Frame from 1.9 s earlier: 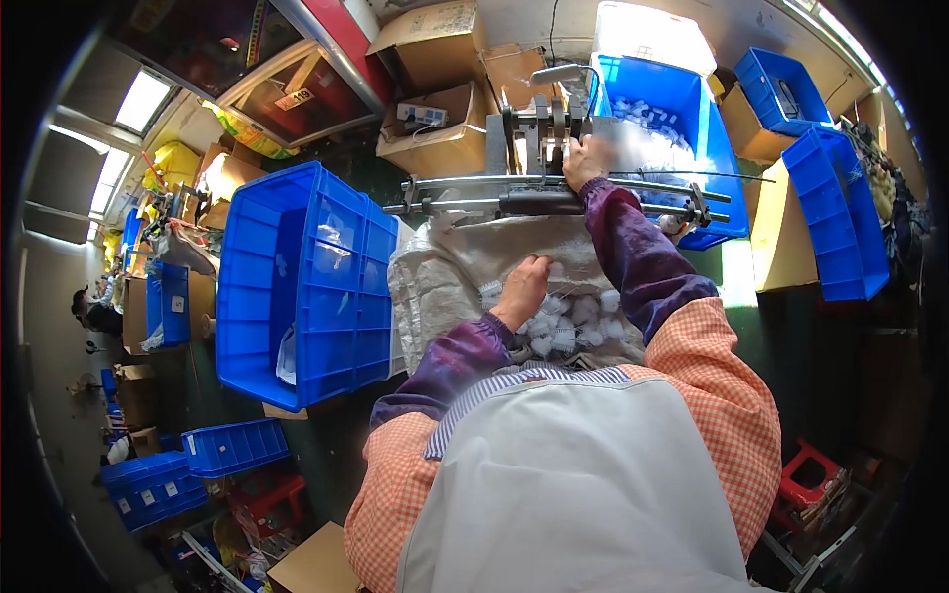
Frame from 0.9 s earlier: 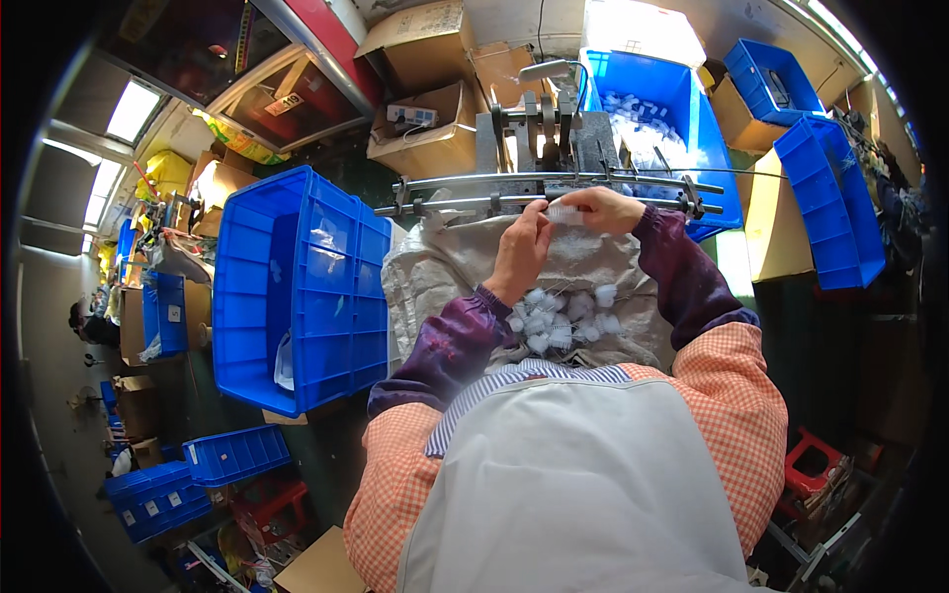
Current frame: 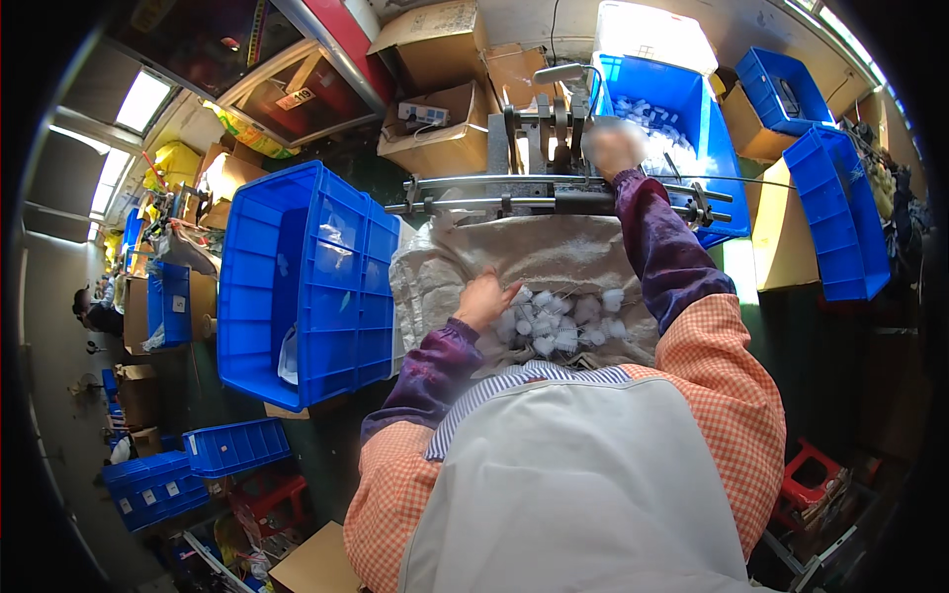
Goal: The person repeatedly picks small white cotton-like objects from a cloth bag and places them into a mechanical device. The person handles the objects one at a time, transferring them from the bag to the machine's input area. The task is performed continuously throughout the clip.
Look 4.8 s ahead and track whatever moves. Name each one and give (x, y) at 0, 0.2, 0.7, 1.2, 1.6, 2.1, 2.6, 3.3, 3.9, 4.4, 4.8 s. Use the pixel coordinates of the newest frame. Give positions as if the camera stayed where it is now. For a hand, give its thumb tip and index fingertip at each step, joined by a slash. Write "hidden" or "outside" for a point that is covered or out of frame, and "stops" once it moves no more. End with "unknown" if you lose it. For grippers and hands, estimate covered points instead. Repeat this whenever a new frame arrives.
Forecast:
sliding metal carriage with black grip: (589, 199) (590, 199) (562, 201) (583, 201) (591, 202) (590, 200) (587, 200) (573, 199) (589, 200) stops
small white wire-stem brush: hidden hidden hidden (514, 260) (557, 246) (595, 149) (588, 141) (578, 143) (594, 144) hidden hidden
small white wire-stem brush: hidden hidden hidden hidden hidden hidden hidden hidden (540, 245) (576, 237) (594, 159)
left hand: (519, 287)/(492, 277) (510, 303)/(491, 286) (508, 297)/(512, 279) (508, 261)/(513, 250) (547, 249)/(552, 238) (536, 287)/(536, 267) (531, 288)/(534, 271) (540, 265)/(544, 252) (538, 244)/(542, 231) (566, 241)/(566, 230) (548, 264)/(542, 246)
right hand: (593, 144)/(594, 141) (597, 144)/(597, 138) (583, 154)/(588, 146) (604, 152)/(607, 146) (649, 143)/(658, 132) (603, 152)/(599, 148) (593, 144)/(594, 140) (591, 159)/(599, 148) (610, 151)/(612, 144) (620, 180)/(619, 148) (598, 163)/(596, 156)

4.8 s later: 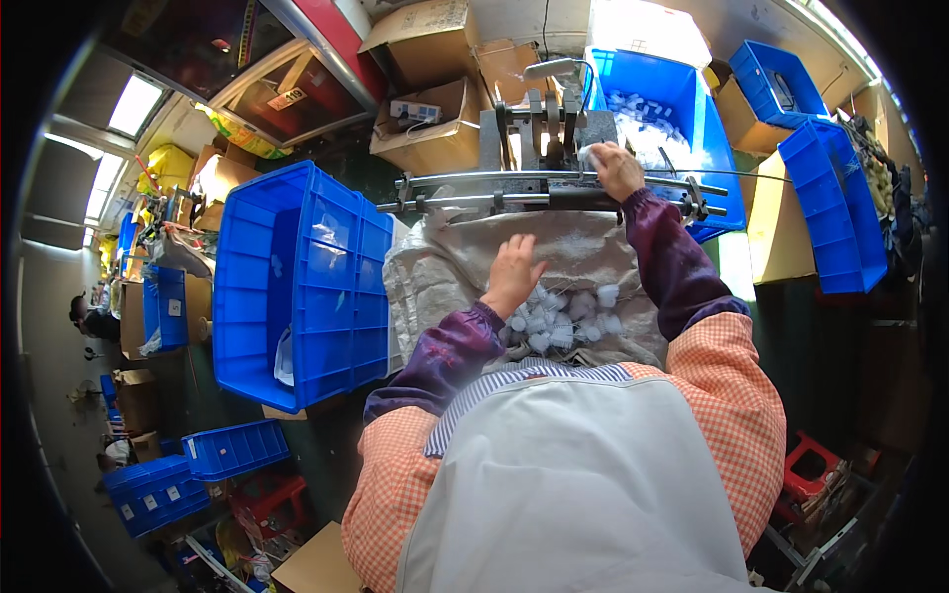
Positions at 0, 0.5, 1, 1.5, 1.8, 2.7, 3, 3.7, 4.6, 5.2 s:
sliding metal carriage with black grip: (583, 196) (582, 196) (581, 196) (549, 198) (585, 196) (584, 195) (582, 196) (568, 195) (584, 197) (584, 197)
small white wire-stem brush: (587, 154) (582, 136) (584, 138) (560, 138) (591, 139) hidden hidden hidden hidden hidden
small white wire-stem brush: hidden hidden (535, 276) (538, 262) (552, 252) (586, 140) (581, 136) (572, 139) hidden hidden
small white wire-stem brush: hidden hidden hidden hidden hidden hidden hidden (530, 271) (567, 203) (588, 165)
left hand: (542, 260)/(536, 243) (534, 282)/(534, 276) (532, 268)/(535, 262) (533, 256)/(537, 248) (546, 248)/(550, 240) (528, 304)/(523, 289) (526, 288)/(522, 282) (538, 264)/(536, 258) (533, 261)/(541, 245) (545, 262)/(525, 238)
right hand: (592, 158)/(590, 151) (585, 140)/(587, 135) (596, 149)/(604, 142) (573, 149)/(578, 143) (614, 148)/(612, 140) (592, 143)/(591, 139) (586, 140)/(586, 136) (584, 151)/(592, 143) (636, 135)/(638, 126) (592, 173)/(588, 169)

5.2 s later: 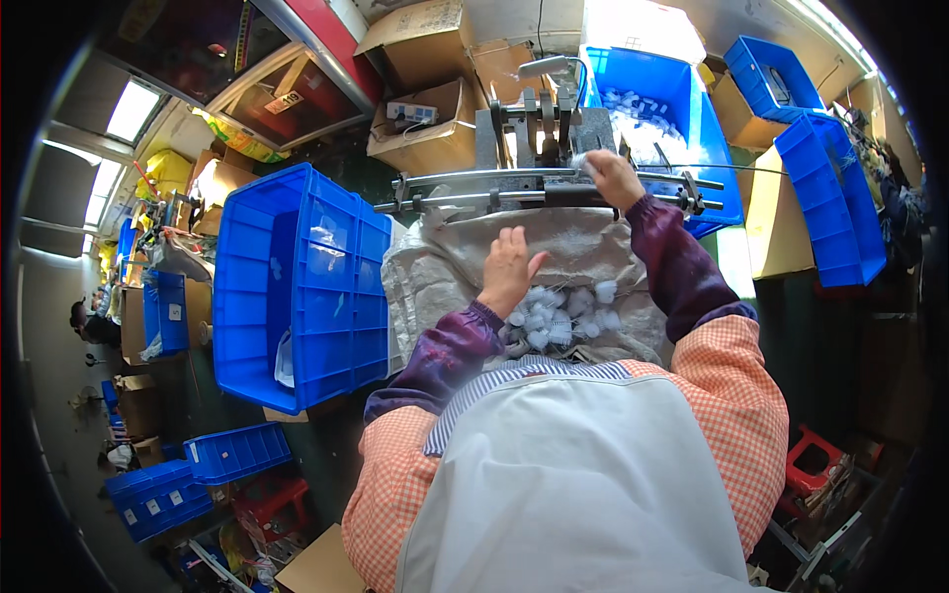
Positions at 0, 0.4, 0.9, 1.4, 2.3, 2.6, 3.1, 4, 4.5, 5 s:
sliding metal carriage with black grip: (578, 194) (577, 192) (579, 193) (526, 196) (576, 195) (579, 193) (577, 193) (548, 194) (576, 193) (579, 194)
small white wire-stem brush: (583, 162) (577, 137) (582, 135) (548, 137) hidden hidden hidden hidden hidden hidden
small white wire-stem brush: hidden hidden hidden hidden (561, 221) (586, 144) (577, 137) (559, 136) (579, 136) hidden
small white wire-stem brush: hidden hidden hidden hidden hidden hidden hidden (544, 253) (539, 251) (562, 226)
left hand: (542, 259)/(522, 236) (525, 280)/(519, 270) (528, 267)/(525, 262) (530, 257)/(529, 252) (556, 229)/(556, 218) (540, 270)/(523, 251) (532, 278)/(526, 269) (536, 261)/(536, 247) (534, 252)/(534, 244) (551, 232)/(549, 223)
right hand: (587, 170)/(583, 166) (584, 139)/(583, 134) (594, 141)/(597, 134) (561, 145)/(566, 140) (590, 197)/(577, 175) (592, 149)/(592, 142) (583, 140)/(586, 135) (568, 149)/(573, 139) (597, 145)/(598, 136) (602, 180)/(594, 162)

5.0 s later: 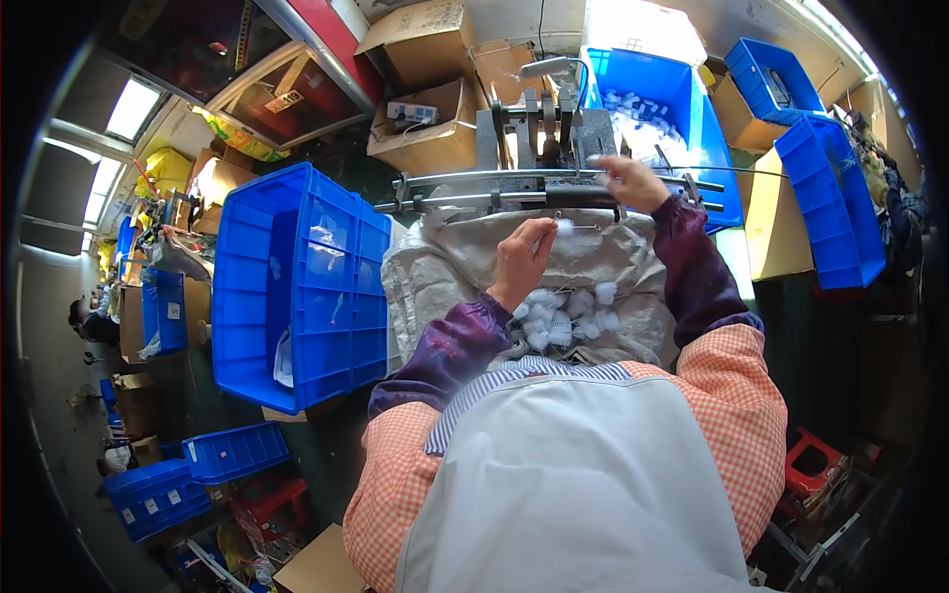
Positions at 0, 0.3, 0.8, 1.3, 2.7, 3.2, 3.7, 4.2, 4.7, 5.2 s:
sliding metal carriage with black grip: (580, 196) (580, 196) (580, 194) (577, 194) (581, 193) (578, 193) (579, 194) (579, 193) (545, 197) (579, 195)
small white wire-stem brush: (564, 227) (587, 151) (579, 137) (580, 137) hidden hidden hidden hidden hidden hidden
small white wire-stem brush: hidden (539, 249) hidden hidden (564, 201) (579, 138) (577, 135) (581, 137) (556, 137) hidden
left hand: (552, 232)/(551, 224) (547, 247)/(544, 239) (545, 270)/(549, 260) (541, 271)/(545, 259) (560, 227)/(549, 214) (530, 311)/(524, 303) (529, 275)/(521, 274) (520, 259)/(517, 250) (523, 253)/(524, 247) (522, 240)/(524, 236)
right hand: (604, 181)/(595, 163) (590, 157)/(587, 151) (582, 138)/(584, 133) (595, 145)/(602, 138) (580, 199)/(567, 189) (585, 139)/(586, 134) (580, 138)/(583, 134) (594, 149)/(600, 139) (568, 149)/(572, 139) (622, 135)/(623, 128)

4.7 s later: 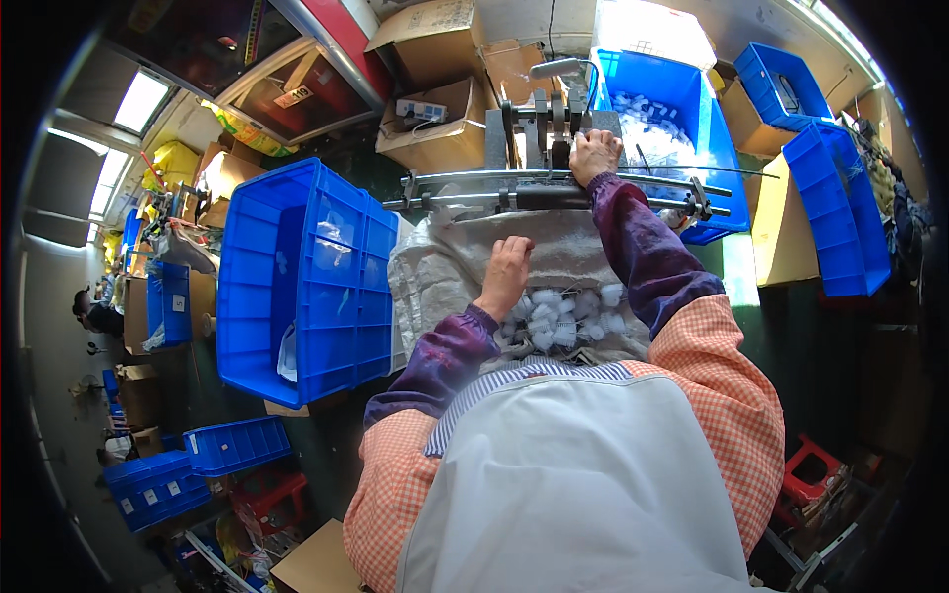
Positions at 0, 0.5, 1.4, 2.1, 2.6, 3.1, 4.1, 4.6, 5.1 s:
sliding metal carriage with black grip: (552, 197) (586, 196) (586, 195) (586, 195) (557, 195) (586, 195) (587, 194) (587, 194) (556, 196)
small white wire-stem brush: hidden (527, 241) (587, 141) (584, 137) (566, 137) (591, 137) hidden hidden hidden
small white wire-stem brush: hidden hidden hidden (522, 275) (525, 261) (528, 245) (590, 139) (587, 136) (566, 138)
left hand: (529, 253)/(530, 247) (529, 240)/(530, 236) (525, 296)/(525, 286) (517, 278)/(510, 268) (520, 256)/(516, 246) (525, 244)/(525, 234) (551, 304)/(549, 293) (549, 287)/(548, 285) (551, 275)/(556, 265)
right hand: (575, 150)/(579, 140) (630, 137)/(631, 129) (594, 141)/(593, 135) (592, 139)/(595, 134) (578, 151)/(584, 141) (604, 146)/(608, 138) (595, 142)/(596, 137) (595, 142)/(599, 134) (578, 150)/(583, 142)

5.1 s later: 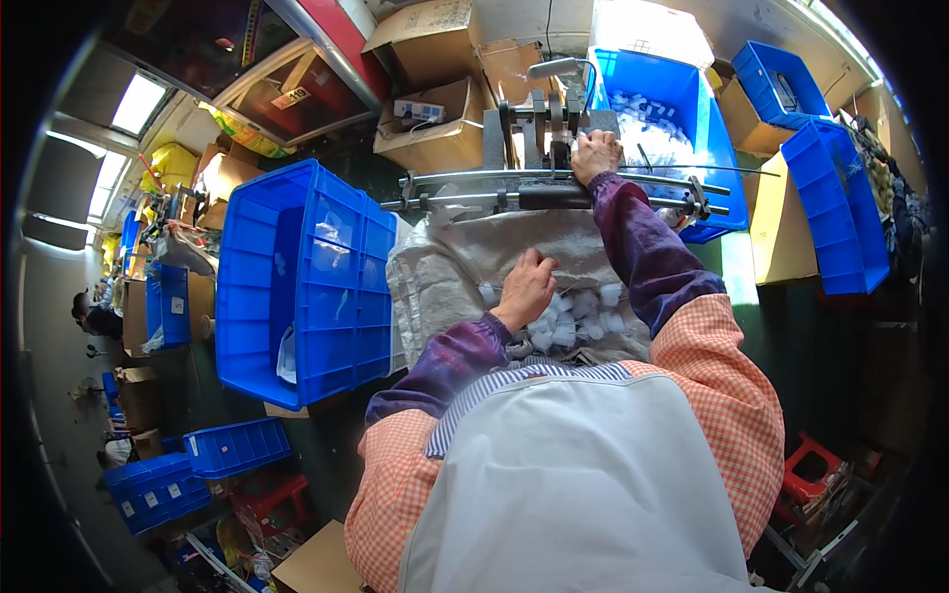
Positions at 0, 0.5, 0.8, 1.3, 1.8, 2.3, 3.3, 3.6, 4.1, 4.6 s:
sliding metal carriage with black grip: (553, 196) (584, 194) (585, 195) (585, 195) (583, 194) (585, 194) (586, 195) (583, 195) (554, 196) (587, 197)
small white wire-stem brush: (564, 138) (590, 138) hidden hidden hidden hidden hidden hidden hidden hidden
small white wire-stem brush: hidden (554, 259) (566, 240) (591, 144) (584, 137) (584, 137) (584, 136) (586, 138) (563, 138) (596, 138)
small white wire-stem brush: hidden hidden hidden hidden hidden hidden hidden (518, 268) (517, 248) (527, 243)
small white wire-stem brush: hidden hidden hidden hidden hidden hidden hidden hidden (530, 268) (560, 263)
left hand: (549, 275)/(554, 265) (546, 260)/(546, 250) (560, 242)/(560, 236) (536, 289)/(523, 266) (522, 305)/(521, 301) (528, 268)/(524, 246) (520, 281)/(515, 268) (522, 265)/(520, 262) (515, 248)/(514, 243) (514, 248)/(514, 242)
right hand: (575, 149)/(581, 141) (604, 146)/(607, 138) (646, 133)/(656, 111) (599, 149)/(597, 142) (592, 141)/(592, 135) (592, 141)/(595, 135) (595, 140)/(597, 133) (597, 149)/(604, 142) (578, 150)/(582, 141) (621, 135)/(618, 129)

